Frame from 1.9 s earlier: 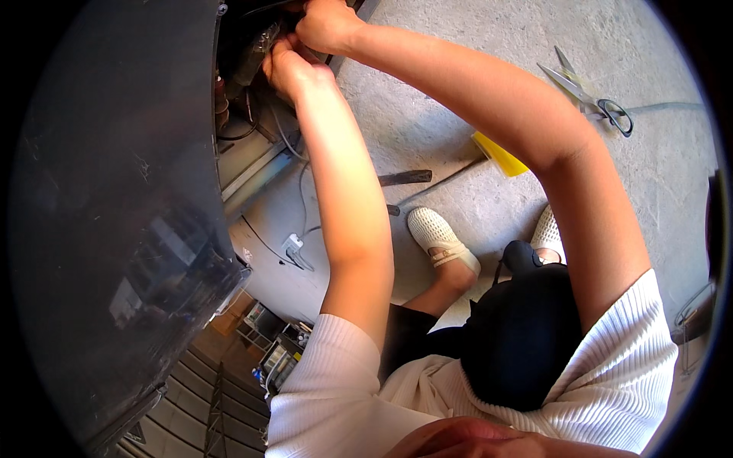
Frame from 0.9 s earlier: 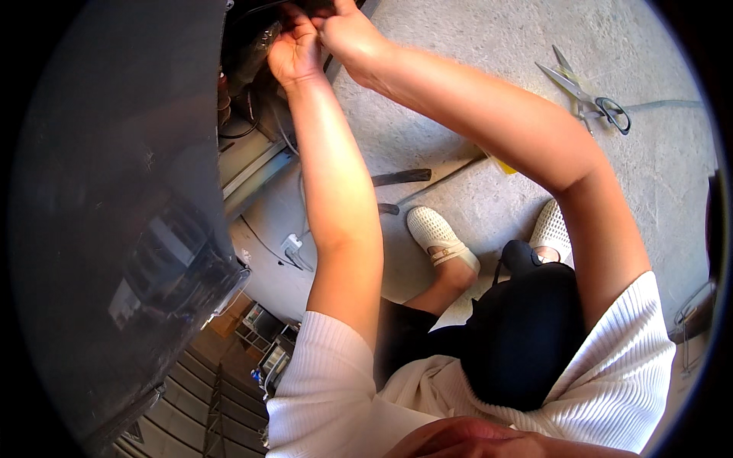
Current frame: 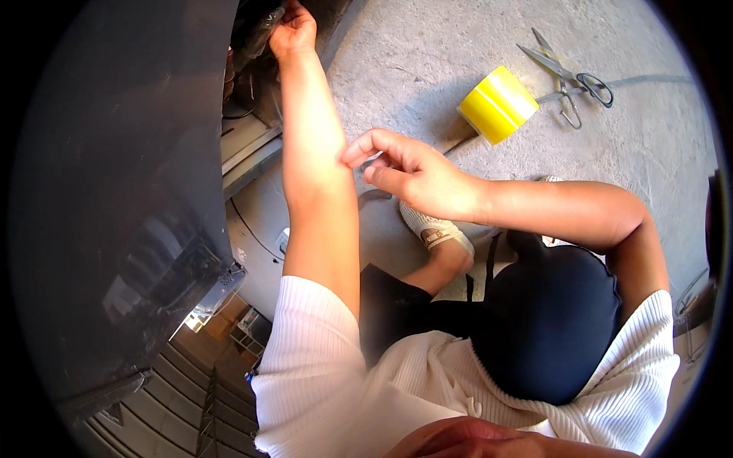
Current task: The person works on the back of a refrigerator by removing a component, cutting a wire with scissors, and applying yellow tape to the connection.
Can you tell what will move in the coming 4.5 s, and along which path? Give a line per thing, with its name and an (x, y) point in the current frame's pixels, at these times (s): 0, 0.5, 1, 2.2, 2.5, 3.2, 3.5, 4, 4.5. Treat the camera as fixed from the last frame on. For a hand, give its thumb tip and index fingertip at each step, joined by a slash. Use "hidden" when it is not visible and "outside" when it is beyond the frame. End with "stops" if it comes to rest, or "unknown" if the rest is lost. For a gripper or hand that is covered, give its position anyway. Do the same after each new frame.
scissors with dark handles: (567, 77) (567, 77) (567, 77) (567, 77) (567, 77) (567, 77) (567, 77) (580, 69) (529, 124)
left hand: (260, 12)/(263, 7) (261, 7)/(262, 2) (273, 17)/(277, 14) (229, 42)/(245, 28) (232, 46)/(233, 31) (324, 48)/(336, 44) (420, 172)/(424, 159) (407, 154)/(414, 141) (484, 164)/(479, 93)
right hand: (372, 174)/(349, 162) (394, 189)/(375, 177) (398, 199)/(379, 186) (408, 203)/(395, 198) (408, 193)/(395, 188) (445, 177)/(434, 172) (576, 109)/(584, 92) (595, 93)/(600, 90) (555, 179)/(534, 167)

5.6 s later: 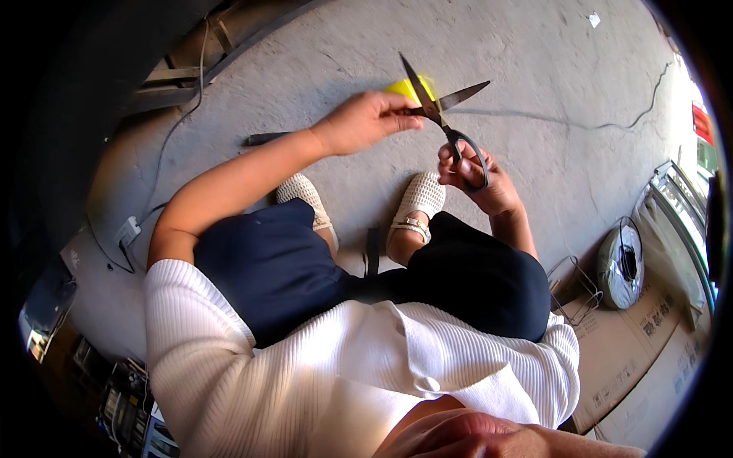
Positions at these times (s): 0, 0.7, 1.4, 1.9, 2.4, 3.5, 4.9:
scissors with dark handles: (438, 114) (423, 117) (413, 125) (464, 116) (433, 122) (563, 131) (484, 167)
yellow tape roll: (410, 90) (410, 90) (410, 90) (410, 90) (408, 101) (509, 132) (469, 123)
straight black foam offcut: (266, 139) (266, 139) (266, 139) (266, 139) (266, 139) (299, 137) (343, 145)
curved black foam offcut: (256, 174) (256, 174) (256, 174) (256, 174) (256, 174) (304, 135) (351, 210)
left hand: (419, 125)/(421, 114) (405, 112)/(404, 78) (390, 93)/(387, 82) (237, 181)/(238, 185) (249, 243)/(243, 237) (285, 145)/(285, 128) (370, 166)/(353, 148)
right hand: (460, 161)/(441, 153) (407, 173)/(396, 127) (417, 180)/(389, 151) (441, 127)/(448, 123) (439, 117)/(442, 104) (514, 146)/(513, 135) (474, 144)/(456, 138)

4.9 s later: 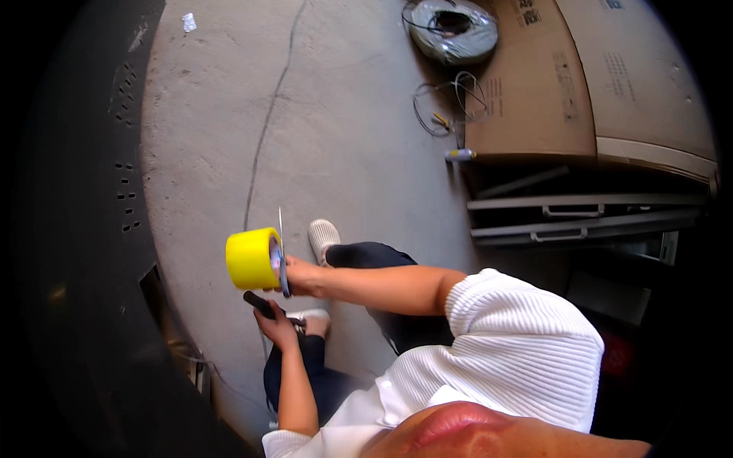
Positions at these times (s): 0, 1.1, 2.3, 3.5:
scissors with dark handles: (282, 254) (635, 168) hidden (480, 6)
yellow tape roll: (254, 259) (638, 152) hidden hidden
straight black foam offcut: (261, 305) hidden hidden outside
right hand: (264, 271)/(261, 271) (635, 173)/(630, 169) unknown

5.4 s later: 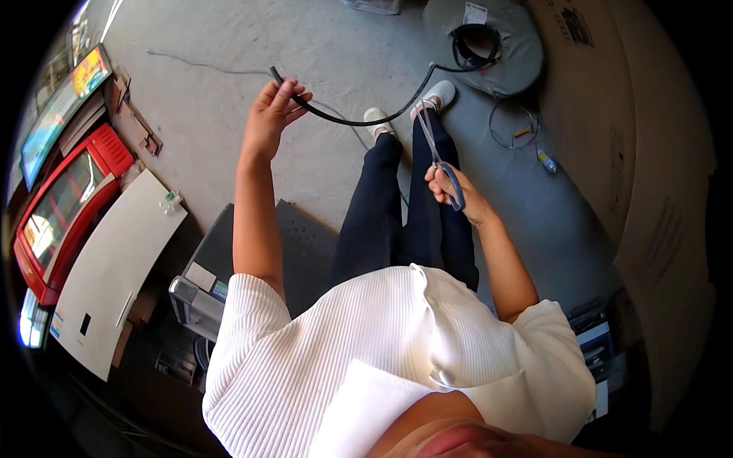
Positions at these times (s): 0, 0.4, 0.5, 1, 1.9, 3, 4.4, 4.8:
scissors with dark handles: (438, 158) (398, 217) (394, 204) (391, 181) (394, 183) (397, 186) (434, 0) hidden
black foam insulation tube: (338, 120) (344, 127) (347, 132) (344, 148) (343, 146) (348, 142) (249, 100) outside
left hand: (289, 83)/(295, 84) (302, 116)/(307, 115) (309, 123)/(314, 122) (321, 146)/(326, 139) (321, 147)/(323, 139) (327, 143)/(329, 136) (221, 108)/(224, 94) outside
right hand: (438, 169)/(429, 182) (410, 231)/(376, 223) (404, 223)/(375, 210) (394, 202)/(373, 185) (393, 206)/(380, 184) (405, 201)/(398, 211) (429, 39)/(461, 45) outside

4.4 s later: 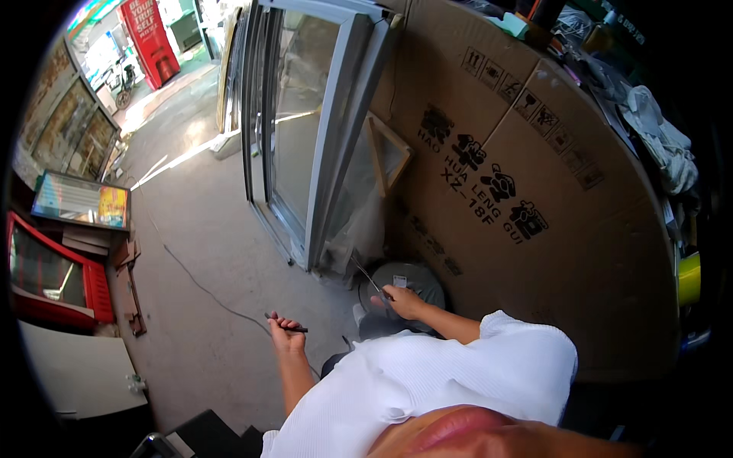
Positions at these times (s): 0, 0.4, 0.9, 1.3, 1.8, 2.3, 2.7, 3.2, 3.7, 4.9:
scissors with dark handles: (376, 286) (409, 238) (397, 237) (445, 298) (436, 270) (486, 244) (639, 153) (590, 75) hidden (634, 115)
black foam insulation tube: (287, 325) (366, 260) (358, 250) (383, 275) (389, 266) (352, 215) (355, 218) (329, 216) (322, 216) (551, 49)
left hand: (265, 324)/(271, 318) (361, 261)/(366, 265) (352, 254)/(350, 260) (356, 261)/(355, 264) (371, 254)/(375, 244) (359, 218)/(363, 223) (364, 222)/(366, 226) (339, 219)/(343, 222) (330, 216)/(337, 220) (577, 53)/(570, 55)
right hand: (375, 303)/(387, 304) (387, 256)/(395, 253) (364, 244)/(376, 247) (417, 284)/(425, 294) (408, 264)/(416, 277) (476, 238)/(488, 250) (622, 144)/(631, 158) (584, 68)/(598, 66) (624, 74)/(629, 79) (629, 91)/(642, 111)

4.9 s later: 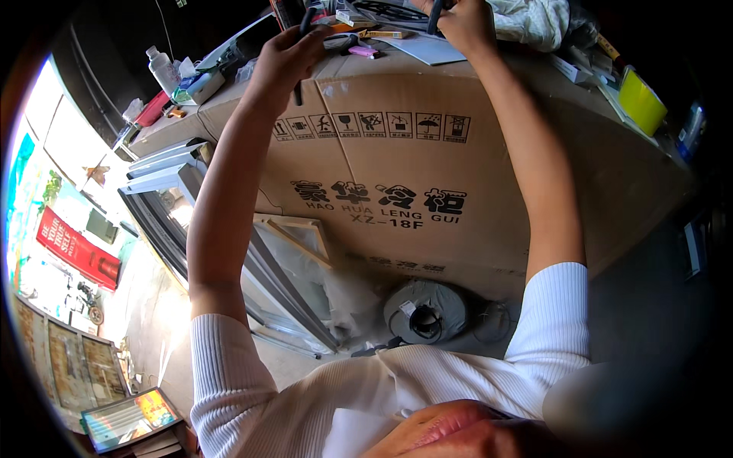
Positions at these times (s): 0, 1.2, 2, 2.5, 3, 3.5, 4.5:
scissors with dark handles: (436, 14) (438, 27) (361, 128) (364, 148) (382, 220) (352, 216) (341, 223)
black foam insulation tube: (301, 55) (287, 149) (318, 210) (300, 239) (291, 239) (287, 246) (286, 251)
thin black wire: (384, 14) (308, 78) (345, 172) (327, 189) (311, 192) (311, 192) (315, 200)
left hand: (323, 30)/(325, 36) (286, 103)/(296, 103) (326, 158)/(341, 170) (312, 199)/(326, 203) (294, 203)/(309, 198) (295, 209)/(310, 206) (296, 211)/(308, 223)
right hand: outside (412, 33)/(422, 22) (326, 131)/(349, 127) (336, 145)/(353, 140) (385, 237)/(400, 246) (357, 229)/(391, 239) (344, 239)/(383, 243)

